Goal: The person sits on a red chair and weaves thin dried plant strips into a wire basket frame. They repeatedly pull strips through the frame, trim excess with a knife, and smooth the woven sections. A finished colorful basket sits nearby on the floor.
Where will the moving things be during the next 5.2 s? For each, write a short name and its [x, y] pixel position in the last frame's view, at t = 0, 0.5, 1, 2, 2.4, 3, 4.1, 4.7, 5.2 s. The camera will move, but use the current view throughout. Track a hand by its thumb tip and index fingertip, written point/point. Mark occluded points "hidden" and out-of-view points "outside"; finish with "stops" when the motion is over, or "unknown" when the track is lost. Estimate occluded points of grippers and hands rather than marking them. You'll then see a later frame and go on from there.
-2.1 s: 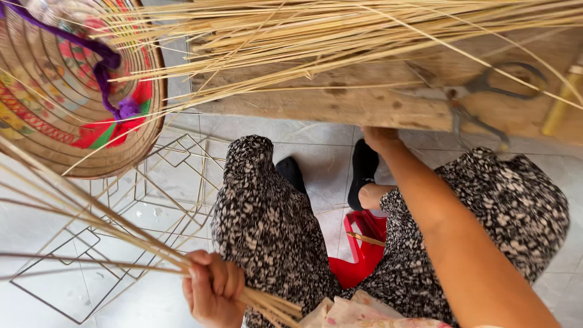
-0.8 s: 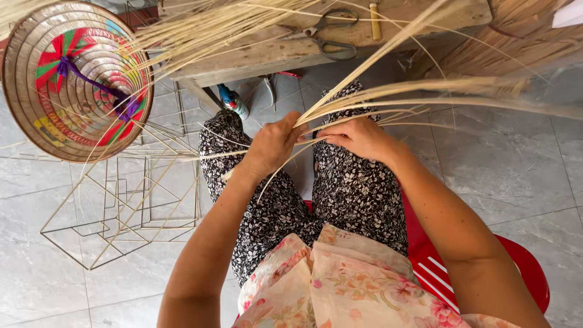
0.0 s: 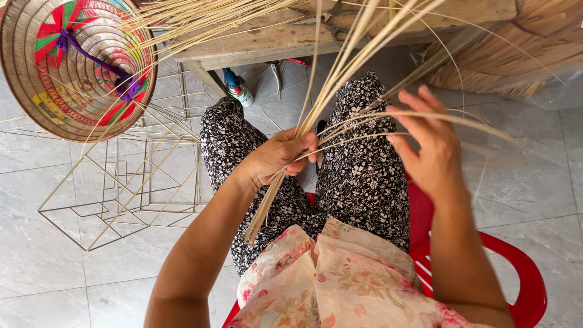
bundle of dried plant strips: [312, 118] [300, 111] [266, 110] [310, 131] [268, 116] [288, 117] [287, 112] [289, 122] [262, 123]
few curved dried strips: [387, 117] [384, 78] [382, 108] [339, 109] [349, 119] [342, 115] [360, 72] [356, 41] hidden
left hand: [313, 134]/[313, 151] [304, 141]/[309, 154] [278, 125]/[292, 127] [327, 158]/[323, 156] [283, 131]/[291, 133] [302, 126]/[311, 124] [290, 139]/[298, 135] [290, 153]/[297, 148] [269, 154]/[279, 149]
right hand: [392, 136]/[391, 112] [353, 159]/[339, 146] [379, 106]/[366, 108] [326, 137]/[319, 137] [330, 151]/[332, 149] [327, 147]/[323, 147] [416, 1]/outside outside unknown

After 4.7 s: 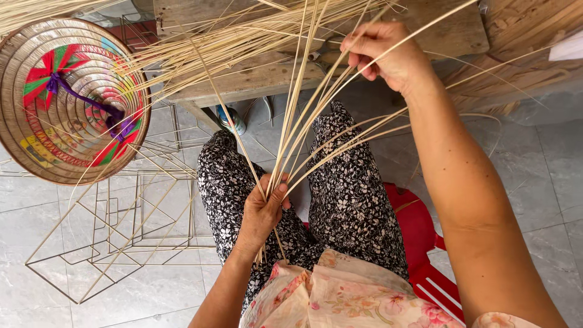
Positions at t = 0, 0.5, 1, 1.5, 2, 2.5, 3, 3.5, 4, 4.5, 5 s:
bundle of dried plant strips: [282, 155] [256, 156] [245, 168] [291, 155] [297, 127] [292, 45] [302, 8] [299, 28] [314, 44] [338, 86] [304, 142]
left hand: [284, 184]/[290, 179] [264, 186]/[273, 181] [257, 183]/[267, 178] [290, 168]/[311, 179] [300, 153]/[311, 160] [323, 70]/[319, 66] [301, 50]/[300, 56] [300, 69]/[302, 65] [299, 68]/[317, 90] [285, 169]/[288, 188] [223, 254]/[228, 261]

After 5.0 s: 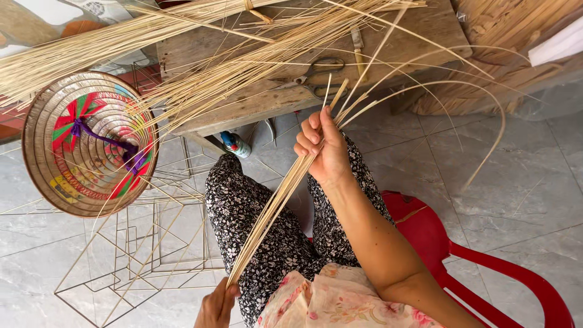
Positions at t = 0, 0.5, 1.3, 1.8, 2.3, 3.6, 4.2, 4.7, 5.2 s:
bundle of dried plant strips: [296, 173] [275, 210] [256, 237] [259, 220] [252, 218] [266, 217] [266, 219] [256, 208] [267, 218]
long single dried strip: [387, 36] [337, 66] [308, 95] [289, 74] [280, 69] [319, 104] [426, 105] [420, 96] [413, 87]
left hand: [232, 285]/[238, 292] [220, 237]/[223, 217] [287, 166]/[289, 180] [279, 157]/[284, 169] [270, 156]/[275, 169] [292, 180]/[291, 193] [304, 184]/[306, 196] [288, 168]/[290, 179] [299, 179]/[299, 191]
right hand: [326, 109]/[315, 132] [293, 145]/[291, 173] [258, 187]/[272, 205] [263, 192]/[254, 199] [306, 137]/[296, 125] [309, 138]/[302, 137] [541, 7]/[527, 20] outside unknown

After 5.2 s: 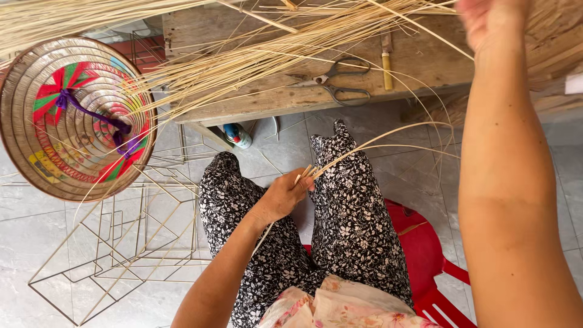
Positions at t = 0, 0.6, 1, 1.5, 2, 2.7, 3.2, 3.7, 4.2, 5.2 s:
bundle of dried plant strips: [273, 214] [271, 219] [255, 220] [268, 224] [275, 211] [271, 209] [269, 209] [261, 203] [260, 205] [263, 232]
metal scissors: [327, 80] [339, 85] [378, 64] [345, 166] [324, 167] [325, 176] [339, 168] [348, 195] [324, 196] [316, 219]
thin curved strip offcuts: hidden hidden hidden [398, 116] [398, 128] [393, 129] [390, 129] [373, 121] [379, 124] hidden
left hand: [312, 177]/[309, 190] [304, 175]/[305, 187] [286, 167]/[290, 180] [303, 174]/[304, 184] [306, 179]/[300, 182] [300, 177]/[299, 178] [300, 177]/[298, 176] [291, 170]/[290, 171] [291, 174]/[288, 175] [294, 206]/[299, 211]

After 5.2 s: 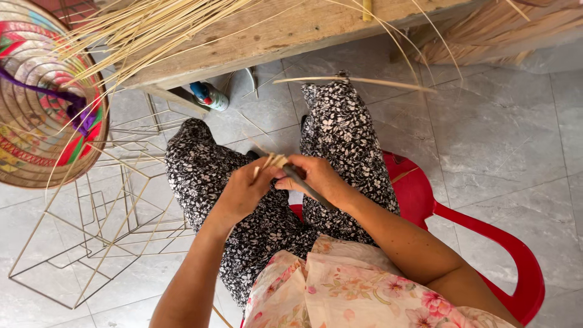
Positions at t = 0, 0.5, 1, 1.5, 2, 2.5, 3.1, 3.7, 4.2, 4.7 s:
bundle of dried plant strips: [241, 196] [206, 203] [184, 189] [268, 122] [322, 143] [232, 139] [205, 142] [231, 92] [178, 76] [139, 79]
metal scissors: [293, 175] [272, 79] [256, 8] [266, 11] stops
thin curved strip offcuts: hidden hidden hidden [411, 91] [411, 91] [411, 91] [441, 77] [461, 68] outside [339, 40]
left hand: [270, 166]/[277, 170] [229, 155]/[233, 170] [198, 136]/[211, 149] [304, 61]/[287, 13] [308, 182]/[305, 193] [286, 205]/[294, 216] [279, 206]/[286, 217] [270, 148]/[281, 156] [218, 107]/[230, 111] [202, 114]/[211, 114]
right hand: [277, 186]/[279, 173] [283, 108]/[284, 83] [267, 24]/outside [231, 163]/[220, 179] [383, 129]/[359, 113] [392, 130]/[384, 141] [391, 126]/[385, 131] [429, 134]/[429, 133] [446, 85]/[440, 88] [325, 48]/[326, 55]

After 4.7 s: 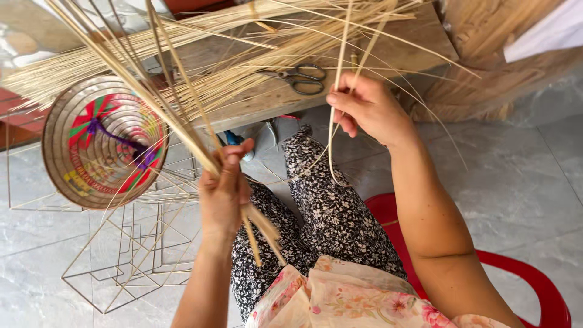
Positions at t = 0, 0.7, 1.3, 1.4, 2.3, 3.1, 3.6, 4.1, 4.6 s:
bundle of dried plant strips: [182, 132] [234, 142] [234, 164] [234, 164] [176, 183] [163, 203] [98, 229] [110, 249] [109, 232]
knife with yellow wooden handle: [354, 60] [354, 60] [354, 60] [354, 60] hidden [347, 49] [364, 60] [355, 62] [312, 126]
thin curved strip offcuts: [339, 87] [230, 92] [207, 139] [211, 136] [315, 48] [315, 48] hidden hidden hidden
left hand: [231, 157]/[238, 157] [263, 159]/[273, 156] [258, 168]/[265, 167] [256, 172]/[264, 170] [209, 195]/[220, 193] [203, 205]/[205, 192] [130, 226]/[134, 220] [131, 247]/[133, 248] [128, 229]/[124, 245]
right hand: [332, 97]/[333, 102] [243, 65]/[247, 63] [253, 137]/[254, 145] [261, 135]/[260, 144] unknown

